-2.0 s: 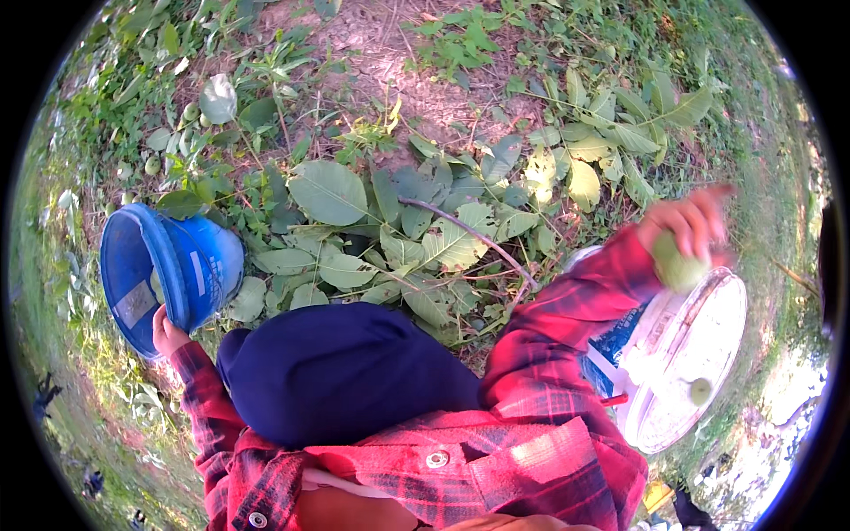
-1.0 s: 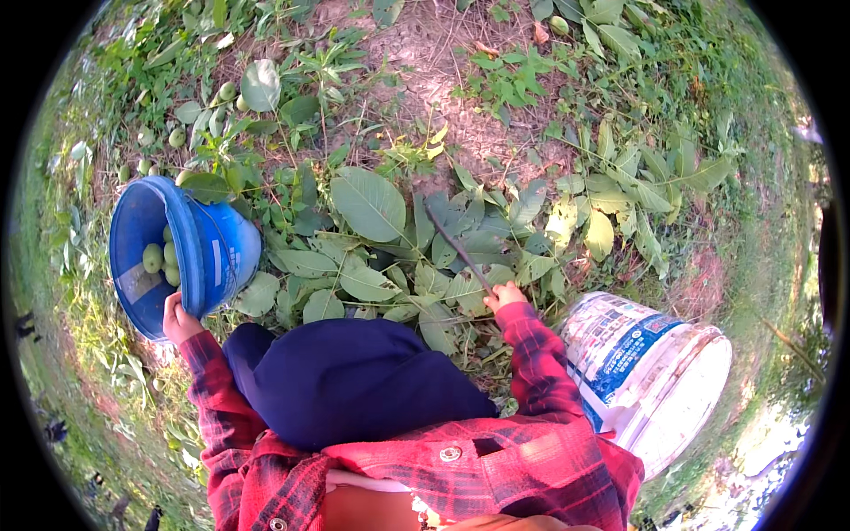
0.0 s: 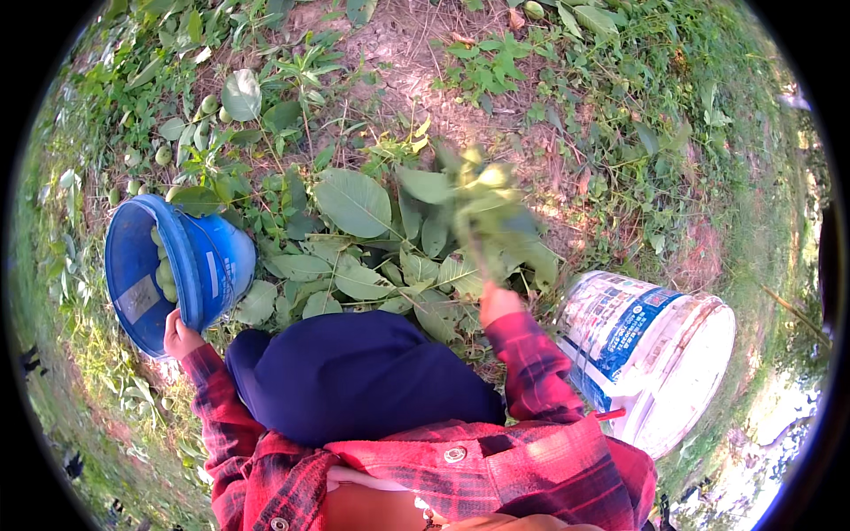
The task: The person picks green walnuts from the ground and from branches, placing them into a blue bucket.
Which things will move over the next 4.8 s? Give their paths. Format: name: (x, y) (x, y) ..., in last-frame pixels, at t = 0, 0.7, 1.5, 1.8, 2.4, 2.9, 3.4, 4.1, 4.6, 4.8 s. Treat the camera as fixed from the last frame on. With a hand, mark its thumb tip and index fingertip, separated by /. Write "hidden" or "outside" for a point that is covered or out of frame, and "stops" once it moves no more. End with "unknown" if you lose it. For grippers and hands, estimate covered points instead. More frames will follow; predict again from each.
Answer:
thin curved stick: (474, 250) (306, 135) (294, 201) (155, 207) (184, 276) (338, 359) (365, 268) (497, 423) (462, 477) (499, 459)
left hand: (177, 318)/(180, 306) (186, 311)/(190, 301) (207, 300)/(208, 301) (207, 291)/(208, 289) (220, 308)/(215, 309) (317, 491)/(314, 470) (390, 510)/(385, 519) (242, 420)/(257, 421) (193, 348)/(194, 345) (202, 342)/(203, 339)
right hand: (486, 296)/(488, 298) (364, 159)/(364, 151) (327, 204)/(312, 189) (248, 275)/(242, 264) (225, 352)/(229, 330) (425, 415)/(421, 395) (399, 288)/(398, 284) (498, 478)/(502, 458) (472, 519)/(477, 500) (505, 499)/(508, 479)

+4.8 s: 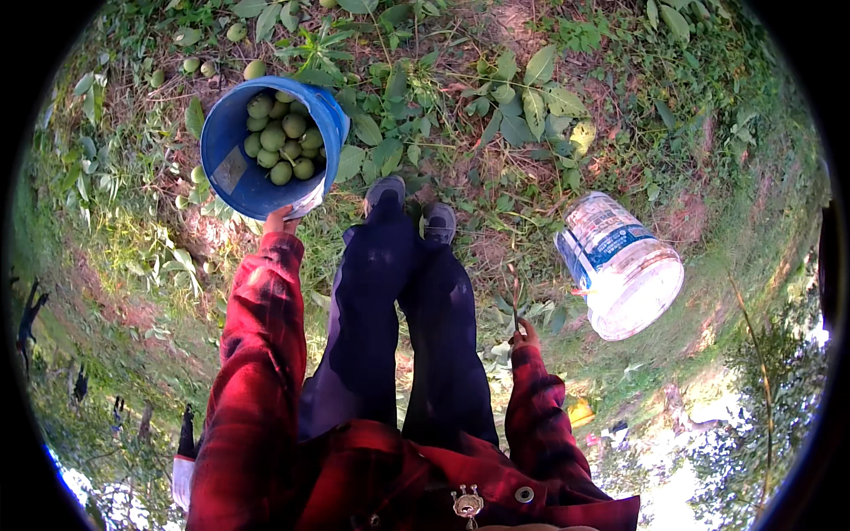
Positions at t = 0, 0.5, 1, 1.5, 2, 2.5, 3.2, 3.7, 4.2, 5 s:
blue bucket: (272, 146) (290, 72) outside (634, 14) (629, 6) (622, 7) outside outside outside (611, 2)
thin curved stick: (515, 299) (560, 255) (631, 126) (659, 133) (634, 148) hidden hidden hidden hidden hidden
handful of green walnuts: hidden hidden hidden hidden hidden hidden (663, 100) (670, 72) (729, 58) hidden
left hand: (287, 200)/(286, 197) (271, 132)/(274, 139) outside outside outside outside outside outside outside outside
right hand: (512, 332)/(516, 317) (569, 285)/(573, 267) (660, 161)/(658, 155) (685, 141)/(684, 138) (654, 151)/(654, 146) (635, 152)/(633, 157) (667, 93)/(669, 96) (653, 70)/(656, 67) (735, 66)/(725, 36) (675, 73)/(682, 75)

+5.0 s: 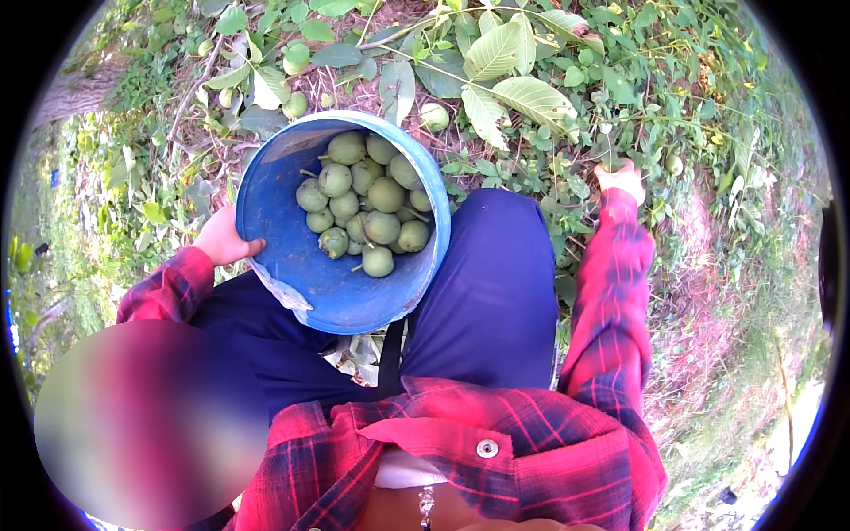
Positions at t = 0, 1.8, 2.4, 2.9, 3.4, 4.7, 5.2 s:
blue bucket: (343, 222) (350, 223) (331, 215) (315, 206) (315, 214) (326, 186) (347, 188)
green walnut: (673, 165) (673, 165) (673, 165) (673, 165) (673, 165) (613, 470) hidden
left hand: (258, 243)/(260, 222) (261, 242)/(258, 222) (258, 240)/(257, 219) (251, 237)/(247, 228) (248, 238)/(243, 220) (255, 212)/(248, 194) (260, 202)/(264, 191)
right hand: (607, 170)/(625, 162) (437, 123)/(443, 98) (587, 213)/(599, 200) (578, 315)/(601, 293) (679, 156)/(694, 149) (625, 471)/(636, 469) (577, 481)/(574, 500)

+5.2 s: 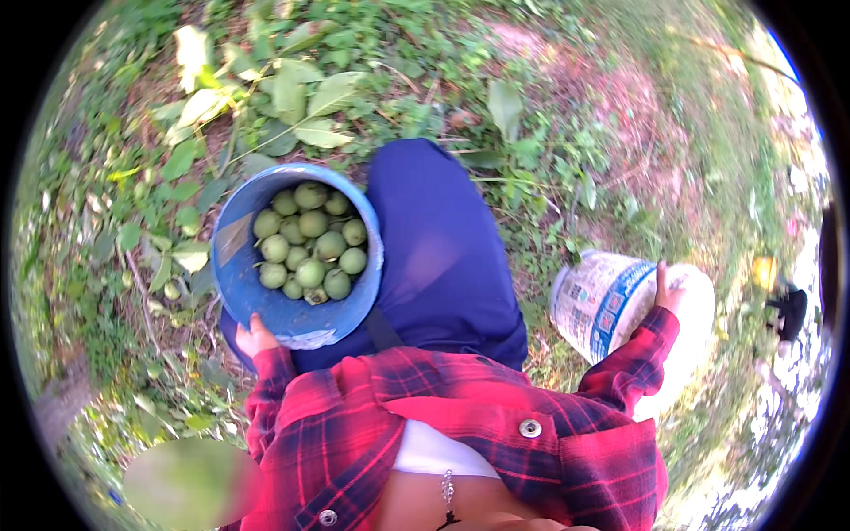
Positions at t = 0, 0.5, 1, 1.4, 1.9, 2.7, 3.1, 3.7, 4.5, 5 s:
blue bucket: (297, 255) (327, 241) (336, 231) (341, 221) (360, 200) (400, 159) (401, 145) (388, 138) (396, 174) (396, 174)
white bucket with blue label: (622, 316) (627, 313) (586, 132) (377, 19) (355, 25) stops
forked bare branch: (139, 292) (139, 292) (139, 292) (139, 292) (139, 292) (162, 271) (164, 293) (152, 469) (56, 209) outside
left hand: (252, 314)/(249, 307) (266, 310)/(267, 303) (268, 303)/(267, 301) (272, 304)/(270, 303) (283, 295)/(278, 294) (192, 321)/(186, 327) (197, 328)/(193, 333) (142, 467)/(141, 475) (110, 337)/(84, 328) (223, 391)/(217, 387)
right hand: (660, 268)/(680, 287) (656, 276)/(681, 280) (643, 71)/(655, 48) (449, 36)/(444, 0) (375, 165)/(382, 135) (405, 93)/(390, 75) (378, 59)/(356, 44) (366, 72)/(357, 56) (61, 295)/(61, 291) outside

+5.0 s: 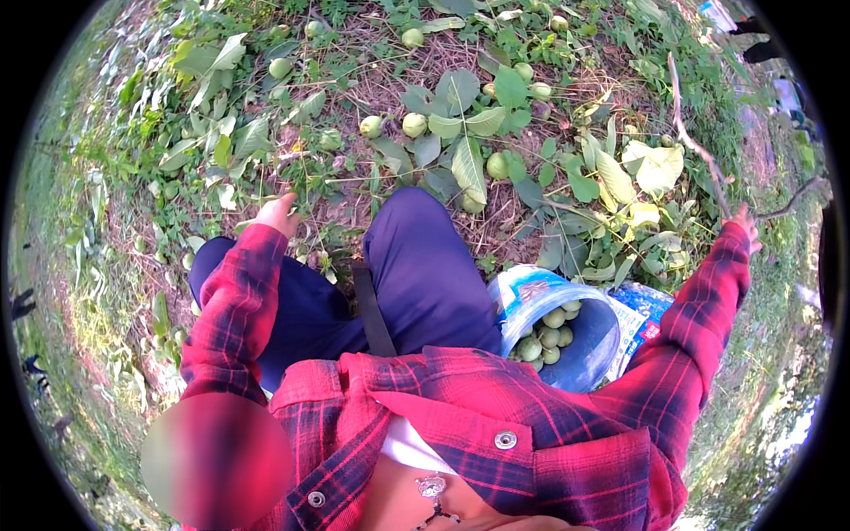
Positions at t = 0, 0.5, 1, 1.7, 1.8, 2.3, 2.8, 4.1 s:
forked bare branch: (704, 157) (652, 153) stops
twig with large pale leaves: (635, 189) (635, 189) (635, 189) (659, 191) (638, 197) (605, 230) (604, 247) (329, 316)
green walnut: (498, 165) (495, 161) (385, 154) (369, 153) (369, 156) (471, 222) hidden hidden
green walnut: hidden (575, 170) (575, 170) (575, 170) (579, 173) (616, 200) hidden hidden
left hand: (297, 214)/(296, 199) (356, 203)/(361, 193) (379, 145)/(398, 156) (366, 151)/(386, 169) (367, 155)/(387, 173) (474, 212)/(482, 221) (499, 313)/(505, 296) (379, 209)/(393, 206)
right hand: (736, 214)/(745, 199) (485, 168)/(507, 156) (553, 189)/(552, 183) (619, 167)/(622, 162) (563, 172)/(577, 159) (613, 219)/(604, 177) (666, 261)/(663, 250) (356, 185)/(336, 198)

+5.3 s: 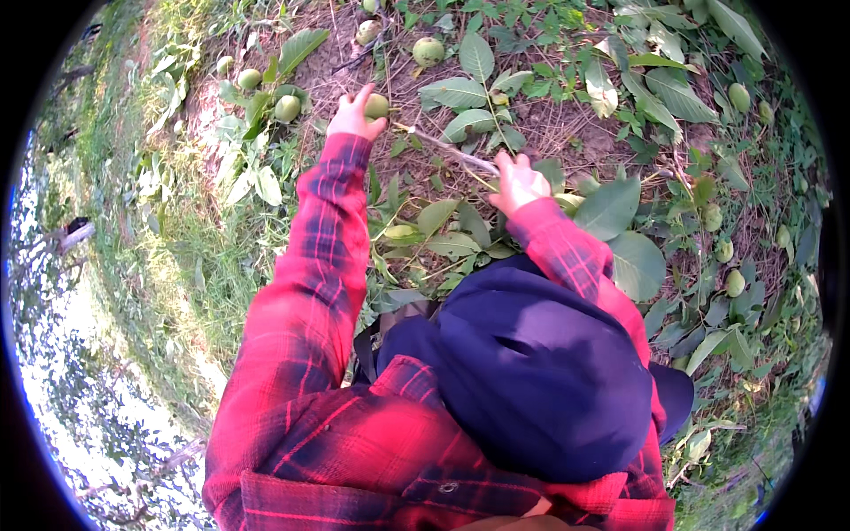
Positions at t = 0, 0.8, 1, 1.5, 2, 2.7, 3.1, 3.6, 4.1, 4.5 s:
blue bucket: (587, 447) (587, 447) (587, 447) (587, 447) (587, 447) (587, 447) (587, 447) (587, 447) (587, 462) (633, 456)
twig with large pale leaves: (458, 226) (671, 432) (572, 477) (617, 488) (608, 415) hidden hidden hidden hidden hidden
green walnut: (376, 106) hidden (700, 472) hidden hidden hidden hidden hidden hidden hidden
green walnut with stem: (428, 52) (706, 268) (713, 475) hidden hidden hidden hidden hidden hidden hidden
green walnut: hidden (750, 445) outside hidden hidden hidden hidden hidden hidden hidden
green walnut: (724, 250) (724, 250) (724, 250) (724, 250) (723, 250) (733, 283) (729, 332) (709, 416) hidden hidden
pale green walnut: (734, 281) (734, 281) (734, 281) (734, 281) (734, 281) (733, 290) (733, 334) (723, 407) hidden hidden
yellow-green walnut: (677, 355) (677, 355) (677, 355) (677, 355) (679, 355) (681, 355) (692, 394) (635, 520) hidden hidden
left hand: (382, 120)/(370, 85) (738, 270)/(726, 270) (716, 480)/(707, 472) (681, 308)/(689, 296) (711, 250)/(732, 247) (727, 294)/(745, 283) (715, 286)/(720, 278) (722, 426)/(734, 411) (624, 479)/(635, 457) (669, 454)/(666, 442)
right hand: (494, 197)/(502, 163) (744, 456)/(749, 411) outside (697, 473)/(717, 473) (664, 400)/(678, 383) (673, 355)/(693, 355) (691, 391)/(708, 393) (638, 512)/outside (565, 500)/(563, 496) (614, 520)/(626, 520)

